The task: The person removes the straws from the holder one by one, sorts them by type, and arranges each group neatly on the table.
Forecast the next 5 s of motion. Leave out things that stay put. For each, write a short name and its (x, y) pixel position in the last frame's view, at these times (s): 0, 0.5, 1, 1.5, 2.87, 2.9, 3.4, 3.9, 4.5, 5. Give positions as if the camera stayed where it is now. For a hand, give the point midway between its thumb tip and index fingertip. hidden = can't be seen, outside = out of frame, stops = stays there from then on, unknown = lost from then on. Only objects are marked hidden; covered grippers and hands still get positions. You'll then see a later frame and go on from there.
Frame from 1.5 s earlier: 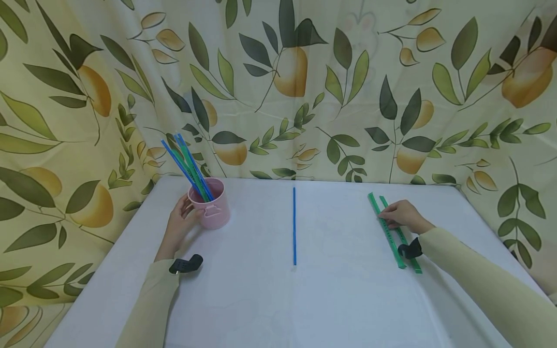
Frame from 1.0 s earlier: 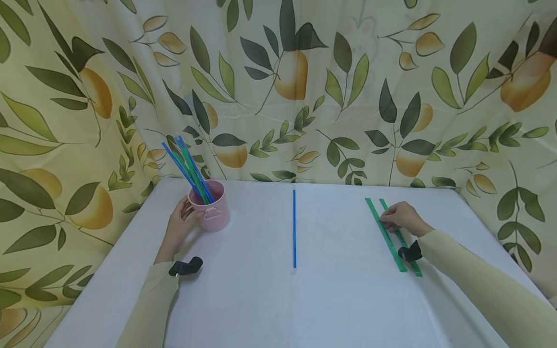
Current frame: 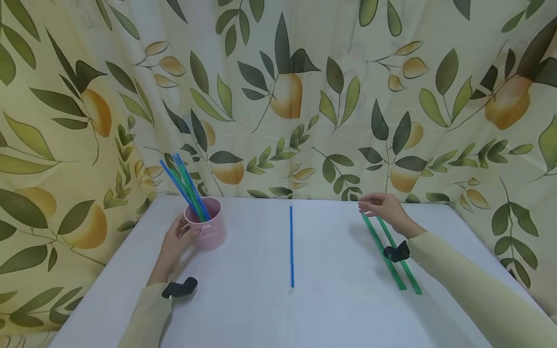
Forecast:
right hand: (368, 202) (343, 189) (315, 180) (282, 183) (223, 194) (222, 194) (211, 198) (205, 201) (199, 200) (190, 197)

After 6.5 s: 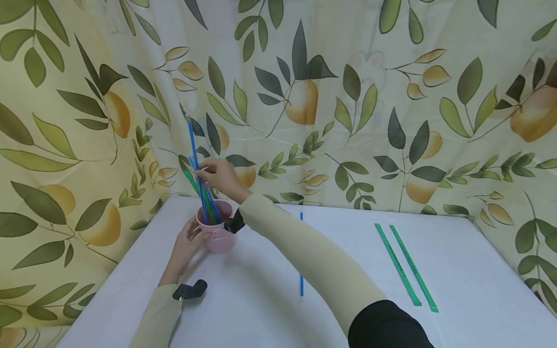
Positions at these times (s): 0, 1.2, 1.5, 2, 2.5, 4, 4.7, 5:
thin blue straw: (198, 171) (230, 161) (243, 169) (274, 185) (314, 194) (353, 239) (328, 239) (322, 241)
right hand: (206, 172) (237, 161) (250, 168) (281, 184) (320, 192) (359, 230) (335, 228) (329, 230)

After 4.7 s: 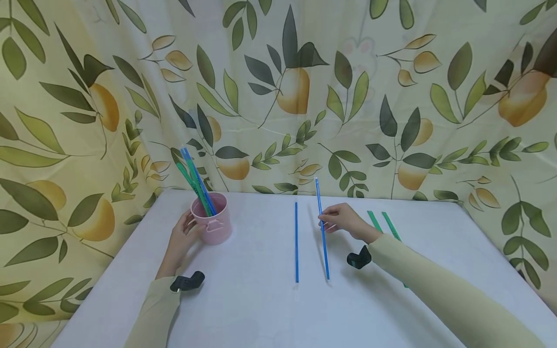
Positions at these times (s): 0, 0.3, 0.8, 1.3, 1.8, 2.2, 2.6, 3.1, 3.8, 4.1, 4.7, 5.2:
thin blue straw: (322, 228) (315, 230) (311, 233) (310, 237) (309, 238) (304, 243) stops
right hand: (329, 218) (323, 220) (317, 223) (317, 227) (316, 228) (317, 228) (317, 223) (316, 205) (291, 190) (277, 184) (254, 175) (228, 174)

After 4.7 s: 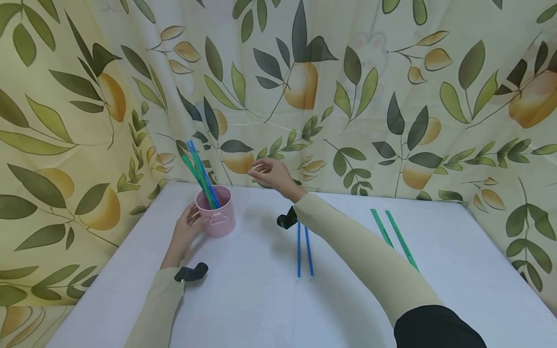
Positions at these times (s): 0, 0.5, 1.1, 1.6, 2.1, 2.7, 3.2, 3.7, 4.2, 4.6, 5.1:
thin blue straw: (207, 176) (207, 176) (207, 176) (207, 176) (207, 176) (208, 172) (213, 162) (215, 152) (222, 134) (233, 146) (257, 175)
right hand: (259, 170) (234, 168) (222, 171) (218, 175) (216, 178) (218, 176) (222, 166) (223, 151) (230, 134) (239, 144) (262, 172)

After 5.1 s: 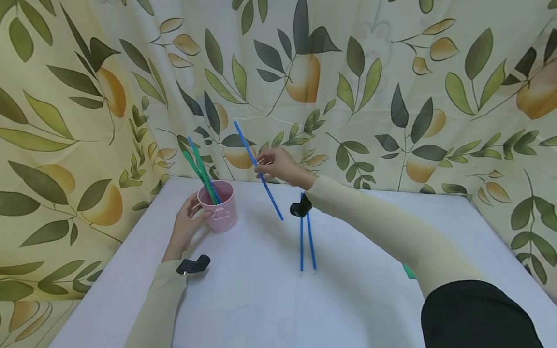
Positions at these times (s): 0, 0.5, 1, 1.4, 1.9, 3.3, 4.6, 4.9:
thin blue straw: (259, 170) (299, 186) (327, 200) (333, 210) (329, 220) (320, 234) stops
right hand: (264, 167) (302, 180) (329, 190) (336, 200) (333, 210) (328, 218) (321, 199) (311, 190)

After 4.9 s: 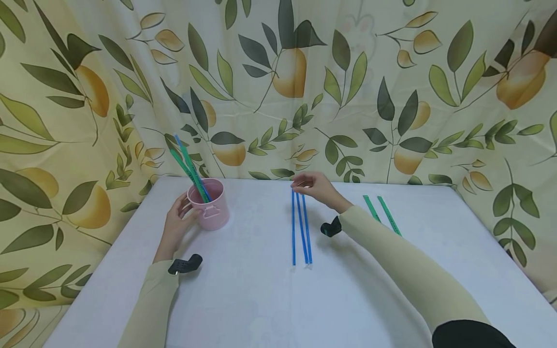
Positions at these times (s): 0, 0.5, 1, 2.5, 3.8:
green wrapped straw: (190, 175) (190, 175) (190, 175) (180, 184) (189, 163)
right hand: (301, 185) (268, 172) (227, 166) (194, 190) (196, 162)

